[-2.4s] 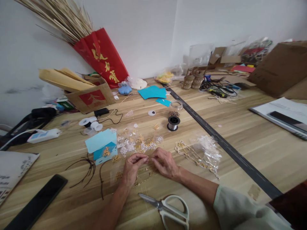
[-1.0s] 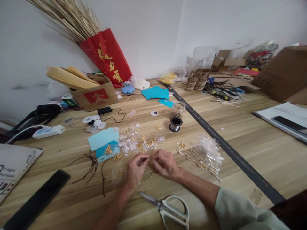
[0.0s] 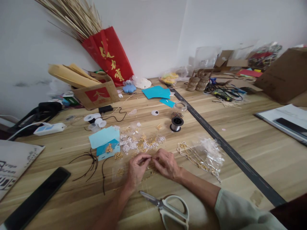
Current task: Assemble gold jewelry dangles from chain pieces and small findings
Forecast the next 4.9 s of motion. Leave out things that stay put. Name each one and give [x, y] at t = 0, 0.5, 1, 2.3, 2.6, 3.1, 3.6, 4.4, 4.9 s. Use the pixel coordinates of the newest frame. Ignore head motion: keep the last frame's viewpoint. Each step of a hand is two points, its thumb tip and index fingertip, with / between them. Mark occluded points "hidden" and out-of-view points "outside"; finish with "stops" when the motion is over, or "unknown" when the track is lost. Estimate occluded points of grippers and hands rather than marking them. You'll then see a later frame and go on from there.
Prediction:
left hand: [150, 160]/[152, 159] [151, 159]/[152, 159] [150, 159]/[152, 158] [148, 158]/[150, 154] [148, 157]/[148, 153] [148, 157]/[150, 152] [150, 155]/[153, 157] stops
right hand: [155, 160]/[154, 162] [154, 160]/[153, 160] [154, 159]/[153, 160] [154, 160]/[153, 161] [154, 162]/[153, 157] [154, 158]/[151, 160] [157, 151]/[156, 153] stops

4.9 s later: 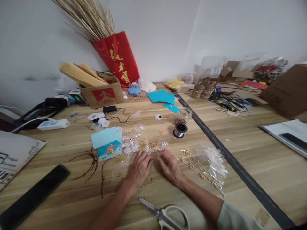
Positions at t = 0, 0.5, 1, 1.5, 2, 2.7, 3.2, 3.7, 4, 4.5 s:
right hand: [159, 158]/[158, 160] [159, 163]/[157, 164] [158, 164]/[156, 165] stops

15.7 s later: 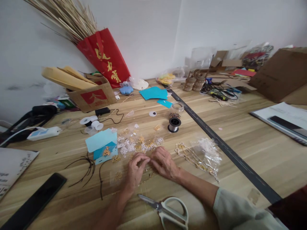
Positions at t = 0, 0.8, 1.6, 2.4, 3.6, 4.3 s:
left hand: [149, 159]/[149, 162] [147, 159]/[148, 162] [149, 161]/[152, 158] [147, 155]/[147, 152] [149, 159]/[149, 166] [151, 149]/[150, 155]
right hand: [152, 160]/[151, 161] [150, 165]/[149, 159] [158, 153]/[154, 155] [161, 150]/[161, 149] [152, 163]/[151, 164] [154, 153]/[153, 154]

